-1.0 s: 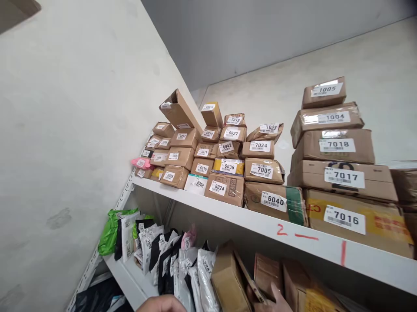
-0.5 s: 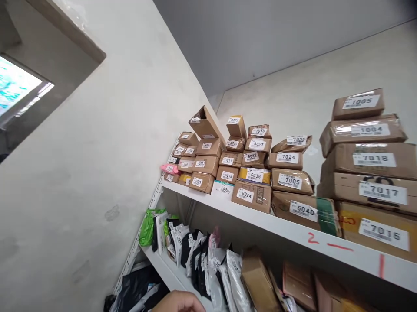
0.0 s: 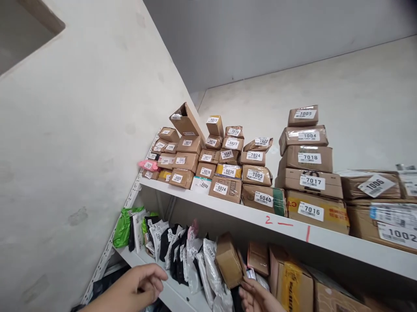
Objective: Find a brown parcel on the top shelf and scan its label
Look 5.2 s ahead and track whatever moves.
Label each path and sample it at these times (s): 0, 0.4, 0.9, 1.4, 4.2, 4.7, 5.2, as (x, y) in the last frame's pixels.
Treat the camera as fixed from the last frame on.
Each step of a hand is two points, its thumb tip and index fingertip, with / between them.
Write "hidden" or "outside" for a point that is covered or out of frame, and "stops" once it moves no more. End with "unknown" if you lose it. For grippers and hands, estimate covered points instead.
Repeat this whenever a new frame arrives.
brown box labeled 6016: (206, 171) (206, 171) (209, 168) (209, 171) (178, 184) (186, 226) (208, 230)
left hand: (160, 295)/(166, 282) (198, 197)/(194, 186) (216, 169)/(200, 161) (216, 169)/(199, 157) (178, 181)/(158, 160) (182, 229)/(170, 205) (207, 237)/(201, 220)
right hand: (235, 273)/(242, 281) (223, 215)/(227, 214) (240, 193)/(244, 197) (222, 168)/(220, 163) (211, 161)/(212, 147) stops

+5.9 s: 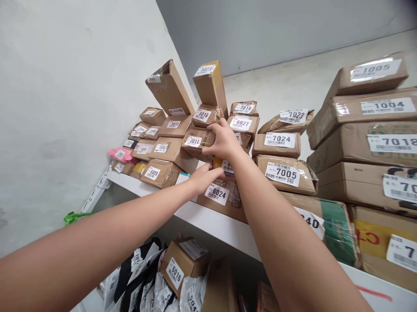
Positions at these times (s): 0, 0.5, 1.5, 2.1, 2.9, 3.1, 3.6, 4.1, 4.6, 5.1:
brown box labeled 3011: (197, 141) (196, 144) (197, 145) (196, 150) (193, 157) (193, 158) (193, 158) (192, 162) stops
small brown box labeled 6018: (206, 116) (204, 118) (205, 118) (202, 124) (200, 133) (200, 133) (199, 133) (196, 138) stops
long yellow and brown box labeled 6023: (210, 85) (206, 86) (207, 87) (203, 93) (207, 106) (206, 107) (206, 106) (201, 112) (204, 116) (205, 115)
white and teal box labeled 6008: (184, 179) (189, 189) (192, 189) (193, 191) (198, 185) (198, 186) (181, 183) (182, 183) (192, 187) (196, 185)
left hand: (221, 172)/(221, 172) (213, 176)/(220, 172) (224, 169)/(217, 179) (227, 174)/(221, 176) (200, 188)/(200, 175) (200, 188)/(199, 175) (201, 181)/(204, 188) (200, 186)/(202, 193) (199, 194)/(181, 179) (200, 192)/(183, 178)
right hand: (204, 151)/(205, 131) (204, 153)/(203, 134) (204, 154)/(206, 133) (205, 158)/(204, 139) (201, 169)/(202, 147) (201, 169)/(202, 147) (201, 168)/(201, 147) (199, 172)/(199, 151) (199, 176)/(199, 158) (200, 176)/(199, 157)

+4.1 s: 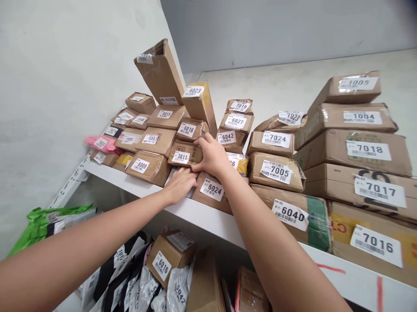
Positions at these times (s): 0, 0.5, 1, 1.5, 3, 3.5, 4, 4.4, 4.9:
long yellow and brown box labeled 6023: (199, 103) (202, 107) (203, 107) (203, 106) (203, 106) (205, 104) (207, 104) (211, 104) (207, 109)
white and teal box labeled 6008: (175, 177) (185, 181) (188, 179) (185, 185) hidden (184, 183) (182, 178) (177, 179) (177, 179)
left hand: (193, 180)/(195, 188) (191, 188)/(172, 173) (192, 186)/(174, 172) (192, 186)/(183, 183) unknown

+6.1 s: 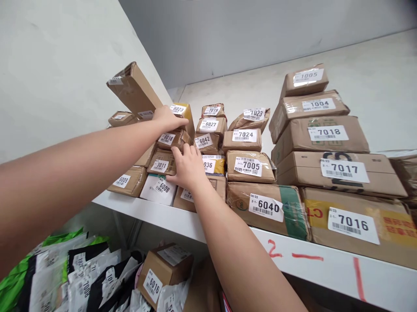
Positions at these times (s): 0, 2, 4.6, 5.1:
crumpled brown parcel labeled 7019: (213, 111) (217, 100) (207, 123) (207, 123)
left hand: (187, 123)/(173, 113) (231, 92)/(216, 88) unknown
right hand: (169, 175)/(173, 152) (229, 112)/(234, 103) unknown

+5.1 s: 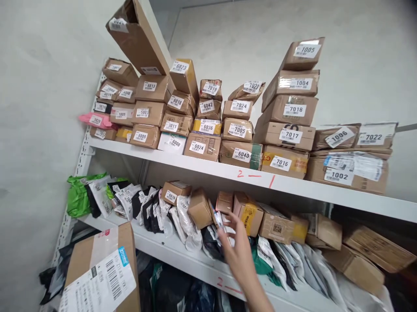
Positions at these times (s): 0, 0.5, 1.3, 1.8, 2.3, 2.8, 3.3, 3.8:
smartphone: (216, 218) (214, 209) outside outside outside outside outside outside
right hand: (215, 226)/(221, 212) (211, 212)/(214, 221) outside outside outside outside outside outside

